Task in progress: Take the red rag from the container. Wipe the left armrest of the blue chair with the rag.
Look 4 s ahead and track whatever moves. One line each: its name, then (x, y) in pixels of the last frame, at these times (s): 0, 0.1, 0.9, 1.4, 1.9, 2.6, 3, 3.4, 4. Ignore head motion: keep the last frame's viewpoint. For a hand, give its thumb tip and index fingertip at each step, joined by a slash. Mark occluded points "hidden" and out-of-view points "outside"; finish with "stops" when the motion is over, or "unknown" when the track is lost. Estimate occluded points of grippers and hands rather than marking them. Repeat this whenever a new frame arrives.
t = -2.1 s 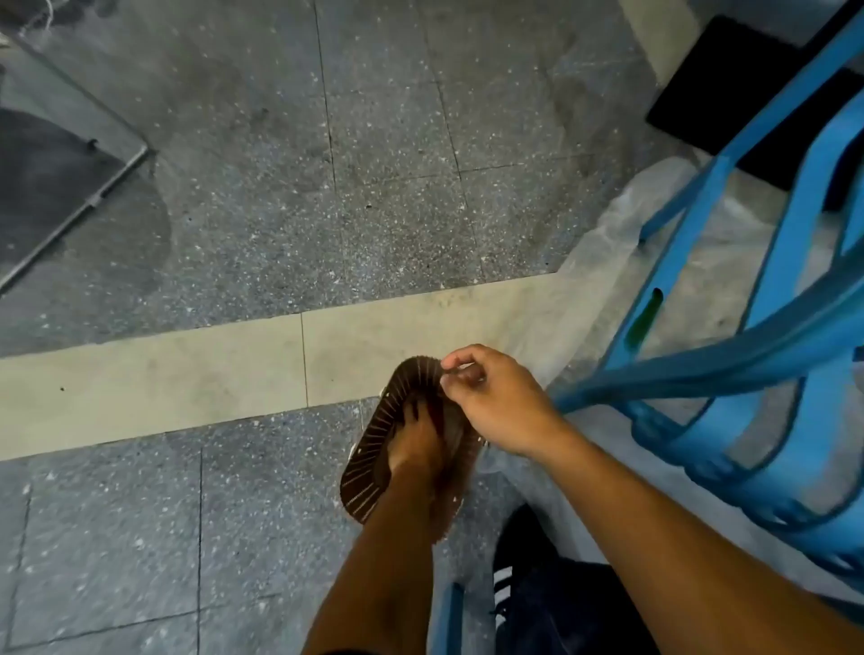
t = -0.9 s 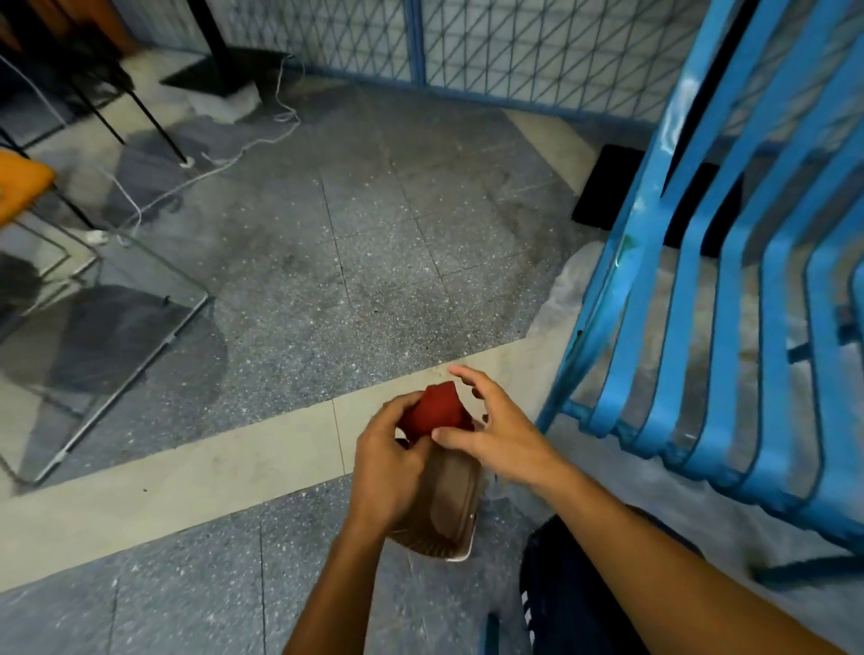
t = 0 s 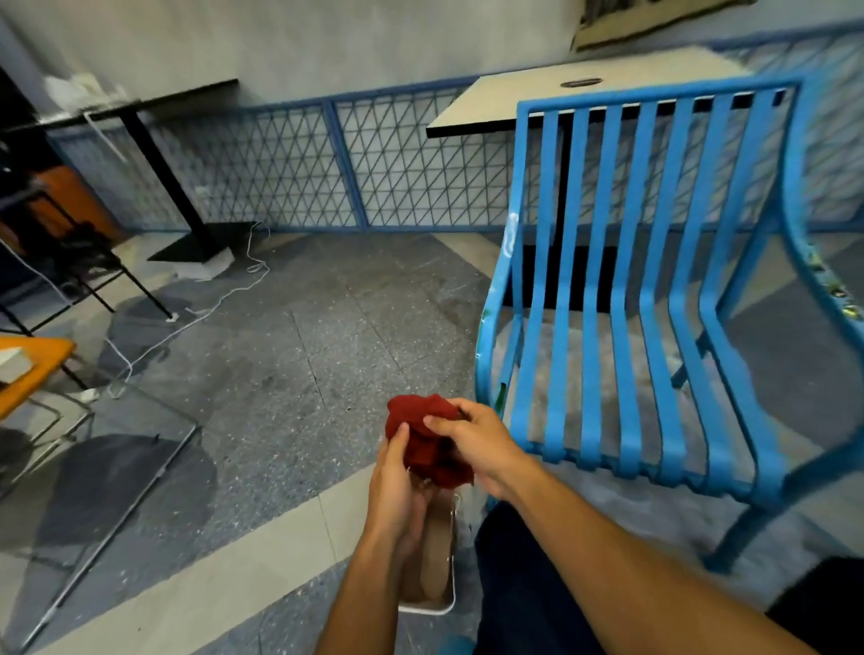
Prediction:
red rag: (428, 435) (434, 431) (457, 397) (481, 373) (475, 332) (489, 327) (480, 351) (484, 399) (493, 424)
left hand: (409, 428)/(421, 418) (420, 418)/(431, 412) (472, 400)/(446, 389) (493, 391)/(475, 361) (485, 353)/(473, 320) (488, 345)/(484, 309) (485, 367)/(474, 335) (494, 417)/(474, 385) (492, 417)/(482, 409)
right hand: (423, 422)/(423, 414) (432, 419)/(433, 409) (556, 394)/(543, 397) (533, 343)/(503, 356) (527, 347)/(493, 362) (527, 341)/(493, 363) (529, 342)/(492, 367) (530, 343)/(491, 372) (527, 346)/(492, 376)

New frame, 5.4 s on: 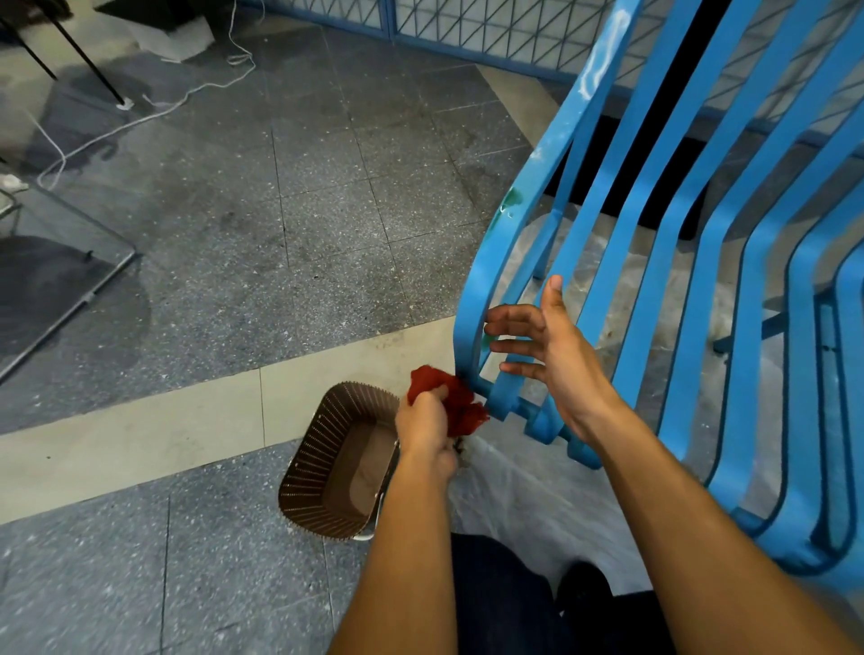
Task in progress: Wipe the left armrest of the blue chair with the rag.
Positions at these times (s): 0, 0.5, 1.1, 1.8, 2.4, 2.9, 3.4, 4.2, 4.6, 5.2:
red rag: (450, 400) (459, 406) (456, 395) (444, 442) (454, 454) (467, 438) (471, 417) (468, 421) (429, 433) (458, 465)
left hand: (448, 399)/(450, 386) (463, 409)/(469, 407) (455, 378)/(454, 380) (448, 435)/(441, 446) (462, 453)/(457, 459) (462, 423)/(473, 428) (474, 411)/(465, 405) (466, 407)/(462, 402) (430, 430)/(417, 418) (452, 455)/(469, 471)
right hand: (555, 275)/(483, 320) (506, 355)/(478, 336) (512, 361)/(479, 332) (501, 355)/(480, 330) (505, 359)/(480, 332) (508, 352)/(479, 332) (506, 349)/(480, 330) (506, 348)/(481, 330) (503, 347)/(478, 330) (509, 353)/(482, 330)

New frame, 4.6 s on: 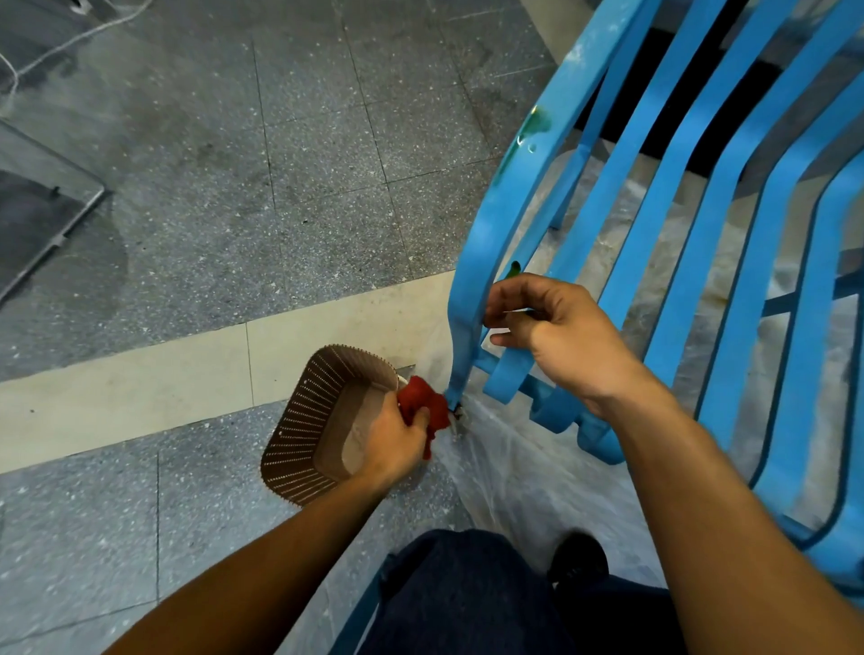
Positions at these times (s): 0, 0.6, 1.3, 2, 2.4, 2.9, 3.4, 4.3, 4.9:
red rag: (423, 408) (455, 437) (457, 420) (454, 394) (446, 370) (477, 121) (590, 113) (527, 207) (455, 324)
left hand: (424, 405)/(410, 390) (449, 426)/(466, 445) (450, 408)/(469, 417) (454, 372)/(451, 361) (445, 346)/(445, 332) (489, 167)/(487, 55) (527, 162)/(609, 66) (458, 281)/(553, 194) (398, 364)/(464, 314)
right hand: (511, 323)/(481, 305) (518, 330)/(486, 303) (509, 330)/(482, 299) (581, 307)/(542, 275) (562, 285)/(520, 258) (600, 243)/(582, 197) (603, 236)/(587, 187) (604, 252)/(585, 206) (602, 260)/(580, 223)

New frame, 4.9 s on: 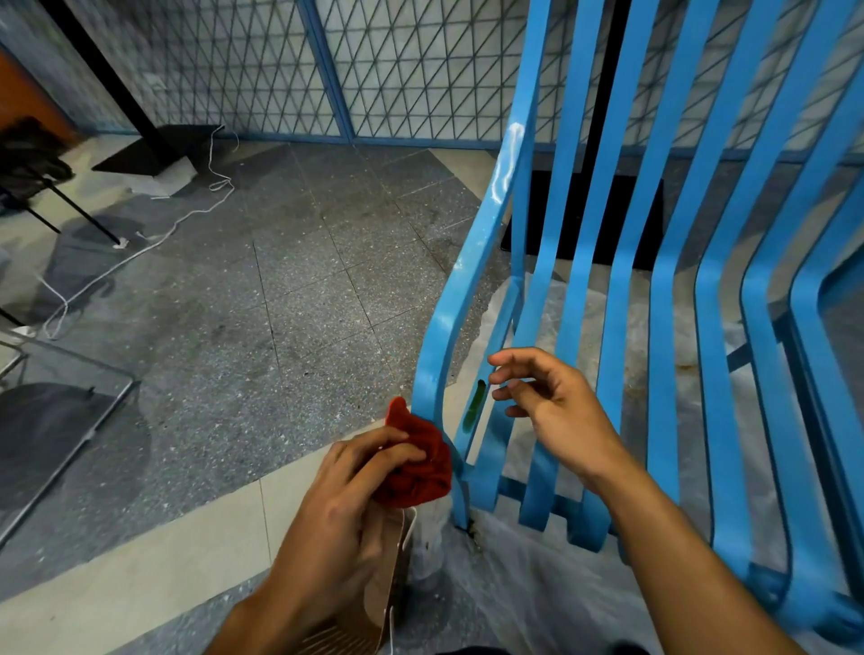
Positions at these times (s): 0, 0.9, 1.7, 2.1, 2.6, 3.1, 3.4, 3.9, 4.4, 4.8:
red rag: (414, 458) (475, 381) (466, 411) (466, 410) (480, 367) (473, 406) (458, 434) (478, 403) (459, 442) (472, 368)
left hand: (378, 499)/(419, 450) (458, 387)/(476, 367) (455, 410)/(465, 393) (473, 410)/(461, 394) (471, 375)/(472, 352) (452, 418)/(468, 408) (445, 425)/(447, 411) (466, 410)/(481, 404) (462, 453)/(460, 454) (466, 379)/(465, 360)
right hand: (518, 384)/(492, 364) (542, 367)/(516, 351) (541, 369)/(515, 353) (536, 369)/(512, 352) (538, 378)/(514, 353) (555, 385)/(527, 359) (559, 392)/(529, 368) (553, 395)/(523, 375) (566, 409)/(534, 390) (568, 411)/(534, 387)

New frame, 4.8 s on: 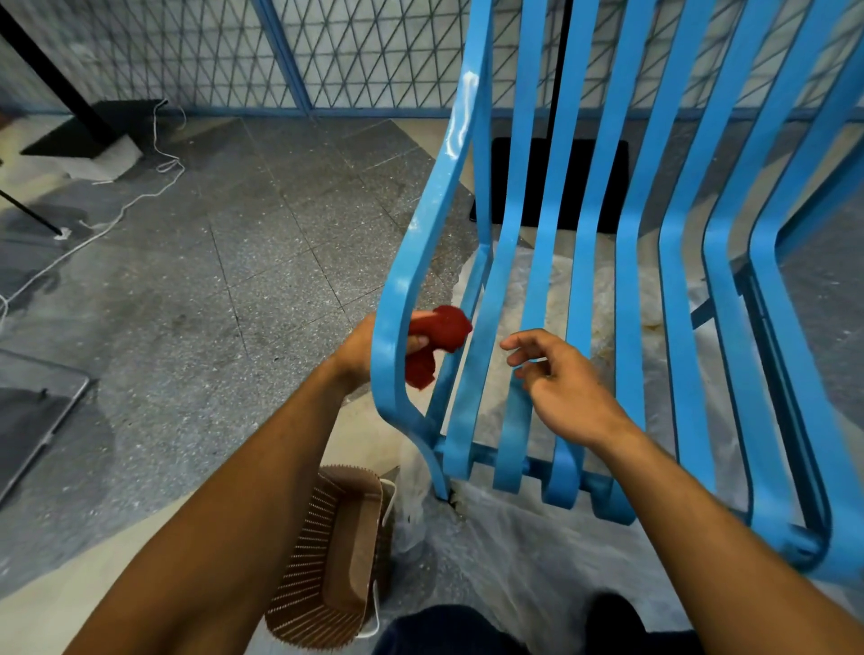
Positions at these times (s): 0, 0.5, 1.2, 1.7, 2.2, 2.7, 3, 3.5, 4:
red rag: (437, 336) (451, 361) (434, 402) (453, 328) (439, 391) (366, 352) (353, 257) (446, 205) (455, 163)
left hand: (432, 347)/(430, 328) (431, 365)/(455, 348) (408, 402)/(429, 388) (438, 331)/(450, 313) (422, 410)/(441, 391) (361, 348)/(374, 330) (330, 247)/(344, 226) (438, 218)/(437, 176) (450, 173)/(455, 141)
right hand: (535, 371)/(500, 349) (535, 370)/(499, 348) (529, 369)/(496, 346) (524, 359)/(496, 340) (528, 359)/(499, 339) (507, 342)/(487, 321) (514, 257)/(470, 253) (534, 202)/(481, 205) (558, 212)/(511, 217)

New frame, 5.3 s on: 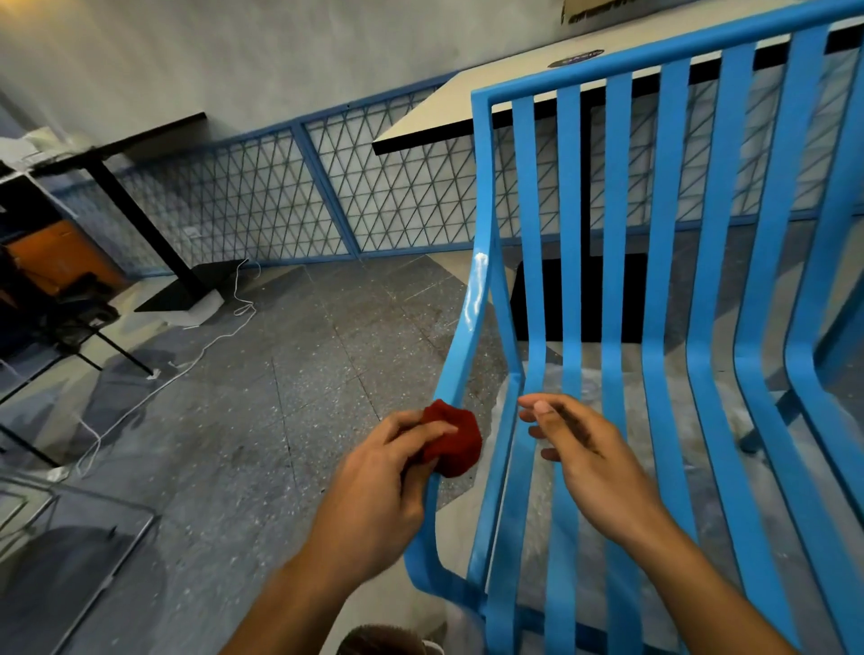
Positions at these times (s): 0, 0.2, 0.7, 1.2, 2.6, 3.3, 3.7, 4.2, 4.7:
red rag: (452, 439) (437, 492) (440, 436) (462, 377) (439, 369) (454, 369) (420, 438) (462, 340) (423, 479)
left hand: (429, 462)/(459, 427) (418, 511)/(455, 481) (446, 461)/(452, 392) (480, 392)/(468, 337) (427, 369)/(457, 351) (437, 386)/(463, 355) (405, 442)/(443, 423) (446, 357)/(476, 334) (384, 493)/(433, 461)
right hand: (545, 405)/(517, 399) (554, 399)/(522, 394) (476, 470)/(465, 420) (494, 414)/(479, 376) (546, 373)/(516, 362) (532, 380)/(499, 368) (534, 381)/(499, 374) (527, 387)/(492, 383) (527, 413)/(489, 414)

